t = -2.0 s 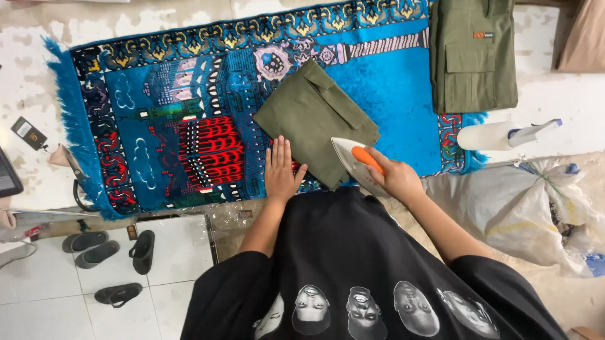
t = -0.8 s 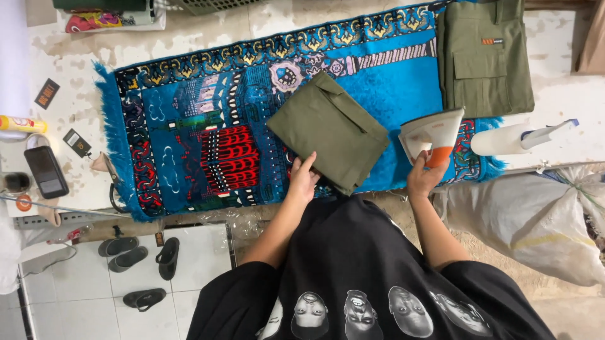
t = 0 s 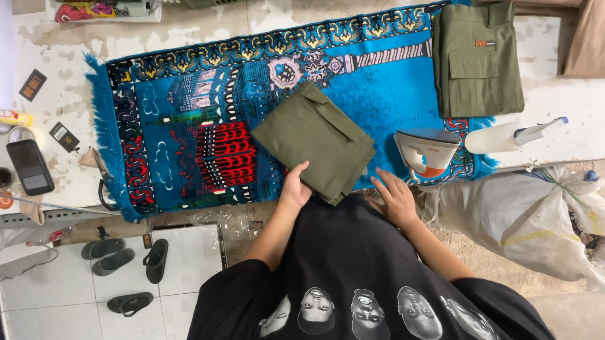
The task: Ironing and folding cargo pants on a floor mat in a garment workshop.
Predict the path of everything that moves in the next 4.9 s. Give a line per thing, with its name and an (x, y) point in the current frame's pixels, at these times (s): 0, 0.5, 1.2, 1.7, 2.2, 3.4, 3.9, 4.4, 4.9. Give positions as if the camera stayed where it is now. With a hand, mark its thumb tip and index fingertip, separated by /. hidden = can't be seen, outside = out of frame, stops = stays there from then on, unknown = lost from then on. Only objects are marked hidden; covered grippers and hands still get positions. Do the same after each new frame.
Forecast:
white iron with orange handle: (427, 154) (427, 154) (427, 154) (386, 145) (324, 131) (357, 192) (281, 148) (253, 145) (287, 191)
folded olive cargo pants: (313, 142) (287, 163) (302, 145) stops
left hand: (309, 159)/(309, 153) (269, 208)/(265, 160) (282, 169)/(267, 151) (276, 179)/(261, 158) (288, 159)/(283, 133) (282, 173)/(279, 146) (251, 202)/(257, 194) (224, 191)/(235, 198) (223, 171)/(231, 179)
right hand: (366, 196)/(370, 178) (334, 173)/(333, 155) (414, 183)/(456, 176) (388, 151)/(389, 157) (323, 121)/(331, 135) (365, 185)/(367, 199) (284, 143)/(297, 149) (247, 137)/(263, 149) (286, 199)/(300, 200)

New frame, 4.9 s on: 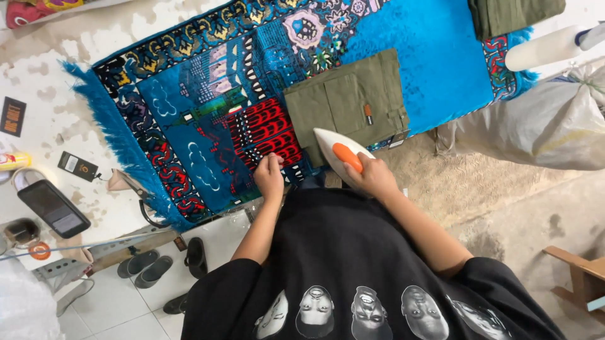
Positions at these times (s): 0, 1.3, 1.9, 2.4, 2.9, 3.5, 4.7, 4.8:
white iron with orange handle: (345, 159) (427, 171) (418, 162) (440, 167) (469, 94) (454, 93) (462, 95) (462, 95)
folded olive cargo pants: (347, 107) (347, 107) (353, 106) (365, 104) (300, 88) stops
white spray bottle: (550, 47) (550, 47) (550, 47) (550, 47) (550, 47) (550, 47) (451, 195) (437, 198)
left hand: (272, 155)/(281, 162) (354, 133)/(355, 137) (341, 94)/(328, 55) (349, 105)/(350, 87) (296, 109)/(286, 112) (340, 140)/(334, 115) (329, 160)/(321, 137) (323, 161)/(314, 138)
right hand: (347, 167)/(358, 163) (436, 171)/(428, 187) (428, 160)/(421, 176) (448, 169)/(440, 183) (461, 115)/(471, 113) (443, 111)/(452, 103) (446, 202)/(440, 187) (430, 201)/(424, 188)

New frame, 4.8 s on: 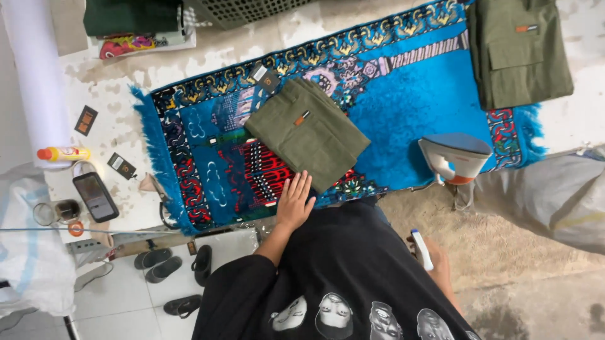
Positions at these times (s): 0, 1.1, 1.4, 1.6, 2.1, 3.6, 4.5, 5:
white iron with orange handle: (455, 159) (455, 159) (455, 159) (455, 159) (455, 159) (346, 173) (317, 179) (325, 180)
white spray bottle: (422, 252) (344, 217) (366, 229) (420, 249) (536, 149) (518, 138) stops
left hand: (316, 197)/(310, 175) (269, 193)/(261, 172) (270, 192)/(261, 172) (274, 187)/(262, 170) (326, 194)/(329, 173) (284, 173)/(277, 155) (282, 166)/(286, 149) (284, 173)/(286, 152)
right hand: (413, 254)/(411, 240) (332, 216)/(332, 208) (360, 234)/(363, 222) (411, 243)/(421, 234) (545, 140)/(593, 148) (350, 178)/(359, 175) (305, 190)/(319, 192) (326, 174)/(329, 180)

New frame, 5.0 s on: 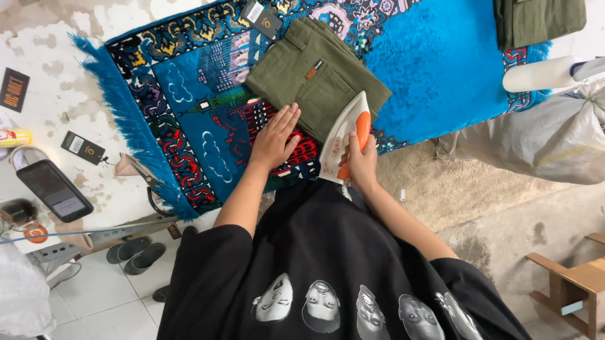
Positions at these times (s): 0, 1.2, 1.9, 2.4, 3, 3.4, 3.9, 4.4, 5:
white iron with orange handle: (347, 139) (343, 136) (344, 130) (350, 143) (333, 115) (313, 130) (330, 104) (320, 100) (383, 129)
left hand: (300, 136)/(301, 111) (297, 134)/(298, 113) (314, 114)/(301, 118) (306, 112)/(300, 115) (299, 149)/(297, 126) (282, 153)/(276, 130) stops
right hand: (353, 132)/(355, 139) (352, 126)/(354, 134) (349, 118)/(351, 126) (356, 137)/(358, 145) (337, 105)/(340, 114) (303, 126)/(317, 134) (330, 88)/(335, 97) (312, 78)/(322, 87) (380, 126)/(393, 133)

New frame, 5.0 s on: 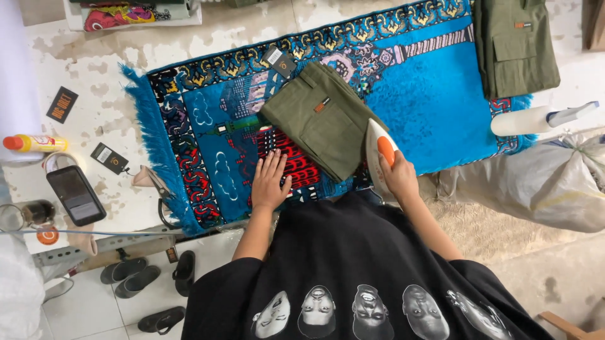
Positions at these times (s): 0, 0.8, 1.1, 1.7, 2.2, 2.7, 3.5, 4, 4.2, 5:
white iron with orange handle: (381, 159) (414, 157) (383, 146) (301, 142) (309, 141) (317, 141) stops
folded olive cargo pants: (323, 120) (323, 123) (275, 145) (179, 195) (318, 152) (472, 97) (514, 46) (511, 53) (509, 54) (573, 34)
stack of folded olive cargo pants: (516, 47) (516, 47) (516, 47) (516, 47) (516, 47) (516, 47) hidden hidden hidden (541, 54)
left hand: (291, 176)/(287, 154) (328, 141)/(311, 130) (282, 170)/(255, 150) (192, 264)/(168, 226) (334, 210)/(313, 164) (439, 136)/(434, 103) (497, 36)/(470, 38) (493, 57)/(471, 56) (510, 48)/(476, 54) (544, 55)/(506, 53)
right hand: (379, 157)/(391, 165) (413, 155)/(414, 157) (377, 151)/(376, 148) (305, 164)/(306, 156) (384, 144)/(377, 137) (542, 109)/(535, 90) (566, 28)/(562, 28) (552, 44)/(550, 53) (538, 48)/(542, 61) (583, 57)/outside

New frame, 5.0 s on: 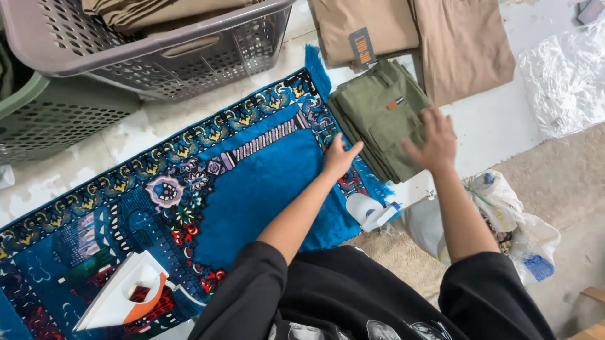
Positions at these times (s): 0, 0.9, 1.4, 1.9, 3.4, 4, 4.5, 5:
folded olive cargo pants: (386, 119) (381, 138) stops
stack of folded olive cargo pants: (364, 140) (354, 147) stops
unfolded olive cargo pants: outside outside outside outside (69, 130) (40, 116) outside (278, 119)
left hand: (364, 144)/(342, 135) (258, 304)/(265, 292) outside outside outside outside outside (213, 255)/(159, 242)
right hand: (402, 140)/(424, 110) (427, 158)/(423, 150) (393, 205)/(386, 209) (50, 163)/(32, 146) (37, 168)/(23, 172) outside (47, 191)/outside (184, 209)/(128, 155)

